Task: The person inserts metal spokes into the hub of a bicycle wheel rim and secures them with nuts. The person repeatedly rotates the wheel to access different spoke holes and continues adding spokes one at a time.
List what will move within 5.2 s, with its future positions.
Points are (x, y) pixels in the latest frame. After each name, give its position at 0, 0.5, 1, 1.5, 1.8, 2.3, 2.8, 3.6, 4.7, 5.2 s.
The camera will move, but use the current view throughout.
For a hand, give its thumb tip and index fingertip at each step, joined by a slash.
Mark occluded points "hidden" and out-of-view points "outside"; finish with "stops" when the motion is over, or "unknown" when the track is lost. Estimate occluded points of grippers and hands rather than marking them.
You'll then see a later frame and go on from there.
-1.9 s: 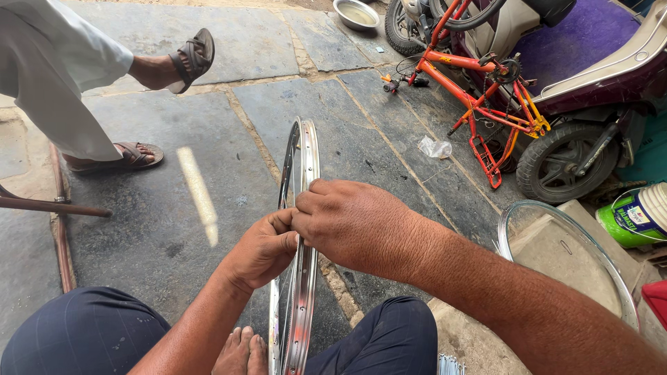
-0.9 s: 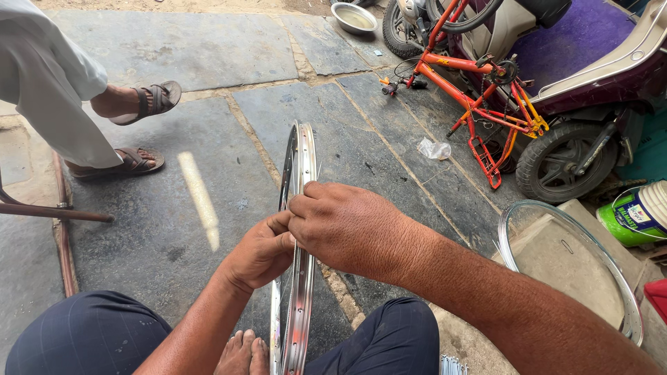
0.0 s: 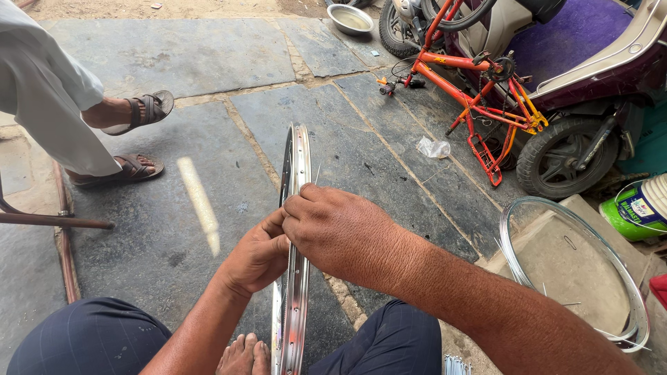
silver spoked bicycle wheel: (292, 250) (296, 248) (298, 244) (283, 241) (282, 239) (296, 238) (291, 245) (279, 249) (291, 236) (316, 233)
left hand: (291, 233)/(304, 221) (290, 233)/(303, 227) (289, 229)/(302, 225) (314, 226)/(300, 214) (303, 233)/(294, 212) (305, 244)/(303, 217) (301, 325)/(291, 300) (289, 224)/(301, 213) (291, 230)/(300, 217) unknown
right hand: (304, 243)/(298, 227) (303, 243)/(299, 227) (342, 211)/(346, 210) (294, 222)/(292, 230) (288, 210)/(292, 213) (293, 221)/(292, 191) (278, 223)/(282, 216) (292, 216)/(293, 222) (292, 185)/(288, 180) (492, 327)/(489, 321)

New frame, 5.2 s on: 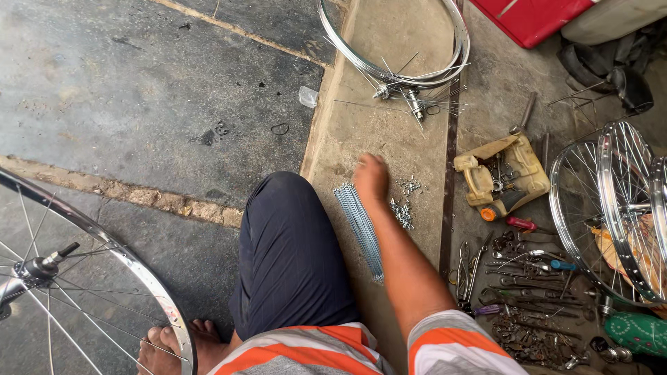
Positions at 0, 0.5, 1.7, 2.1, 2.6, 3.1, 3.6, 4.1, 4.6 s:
silver spoked bicycle wheel: outside (12, 275) outside outside outside outside outside outside outside
right hand: (362, 167)/(358, 162) (394, 189)/(400, 188) outside outside outside outside outside outside outside

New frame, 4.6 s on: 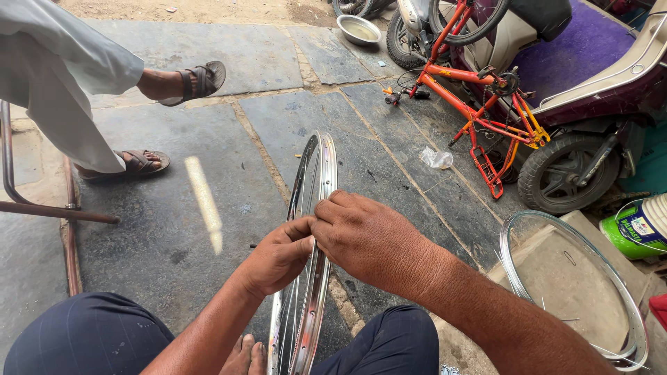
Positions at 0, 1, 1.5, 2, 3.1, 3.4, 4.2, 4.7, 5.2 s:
silver spoked bicycle wheel: (304, 255) (301, 243) (329, 246) (357, 249) (298, 251) (295, 250) (299, 259) stops
left hand: (314, 237)/(329, 231) (306, 141)/(309, 158) unknown
right hand: (327, 248)/(329, 238) (300, 301)/(302, 271) outside outside (330, 218)/(332, 214) (324, 226)/(329, 217) (313, 244)/(331, 225) (308, 245)/(318, 224) (306, 244)/(310, 223)

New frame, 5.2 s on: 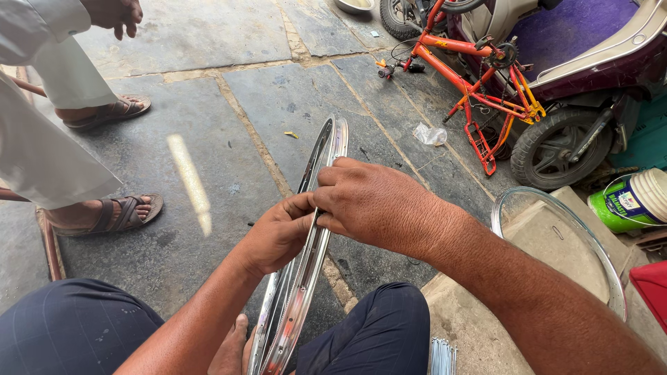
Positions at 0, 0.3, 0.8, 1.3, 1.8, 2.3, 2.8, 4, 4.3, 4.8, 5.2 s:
silver spoked bicycle wheel: (302, 245) (303, 244) (306, 242) (296, 241) (300, 233) (304, 230) (299, 232) (301, 218) (313, 244) (290, 246) (278, 245)
left hand: (317, 214)/(332, 205) (315, 212)/(331, 201) (312, 213)/(328, 200) (295, 212)/(308, 205) (331, 229)/(324, 199) (319, 242)/(316, 203) (284, 239)/(277, 219) (284, 252)/(282, 232) (316, 242)/(320, 226) (308, 249)/(316, 226) (306, 247)/(313, 222)
right hand: (313, 230)/(317, 208) (315, 226)/(313, 207) (319, 220)/(314, 204) (339, 198)/(340, 198) (311, 196)/(309, 197) (301, 192)/(299, 188) (287, 211)/(296, 200) (505, 365)/(502, 361) (493, 347)/(497, 347) (333, 221)/(337, 211) (312, 215)/(316, 208)

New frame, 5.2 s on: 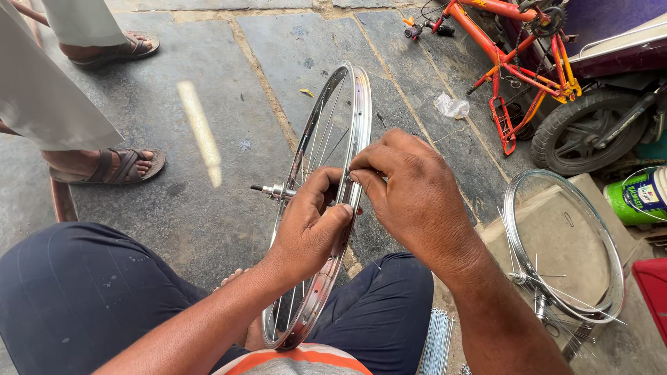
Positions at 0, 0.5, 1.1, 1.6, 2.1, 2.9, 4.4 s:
silver spoked bicycle wheel: (316, 203) (316, 212) (311, 213) (311, 212) (313, 211) (316, 212) (301, 198)
left hand: (345, 208)/(352, 184) (331, 198)/(348, 186) (325, 187)/(332, 181) (325, 185)/(331, 175) (325, 179)/(339, 170) (322, 182)/(339, 172) (325, 216)/(325, 169)
right hand: (356, 175)/(361, 167) (346, 191)/(348, 177) (332, 200)/(347, 180) (330, 198)/(344, 179) (330, 194)/(341, 177) (332, 189)/(331, 176) (318, 166)/(322, 170)

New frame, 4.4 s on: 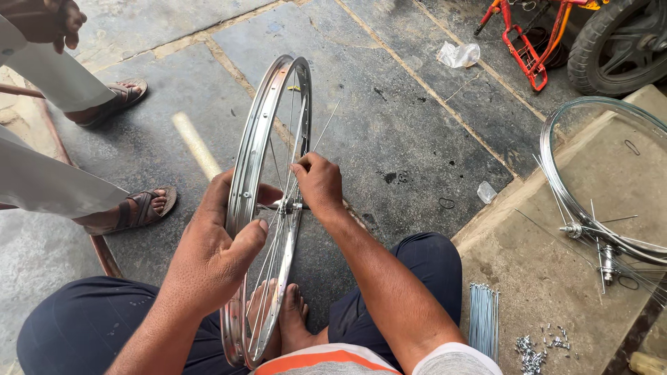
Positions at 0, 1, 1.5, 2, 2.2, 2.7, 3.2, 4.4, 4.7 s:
silver spoked bicycle wheel: (267, 208) (258, 211) (254, 215) (266, 216) (264, 215) (277, 214) (269, 198) (269, 221) (254, 223)
left hand: (260, 233)/(258, 181) (262, 301)/(240, 263) (227, 201)/(245, 192) (243, 214)/(262, 202) (254, 232)/(265, 204) (264, 232)/(270, 197) (303, 279)/(288, 277) (285, 225)/(287, 200) (283, 224)/(286, 196)
right hand: (294, 165)/(300, 168) (260, 191)/(259, 175) (290, 207)/(286, 187) (288, 164)/(287, 161) (280, 180)/(277, 149) (274, 152)/(284, 124) (513, 267)/(515, 264) (309, 203)/(311, 192) (269, 200)/(272, 189)

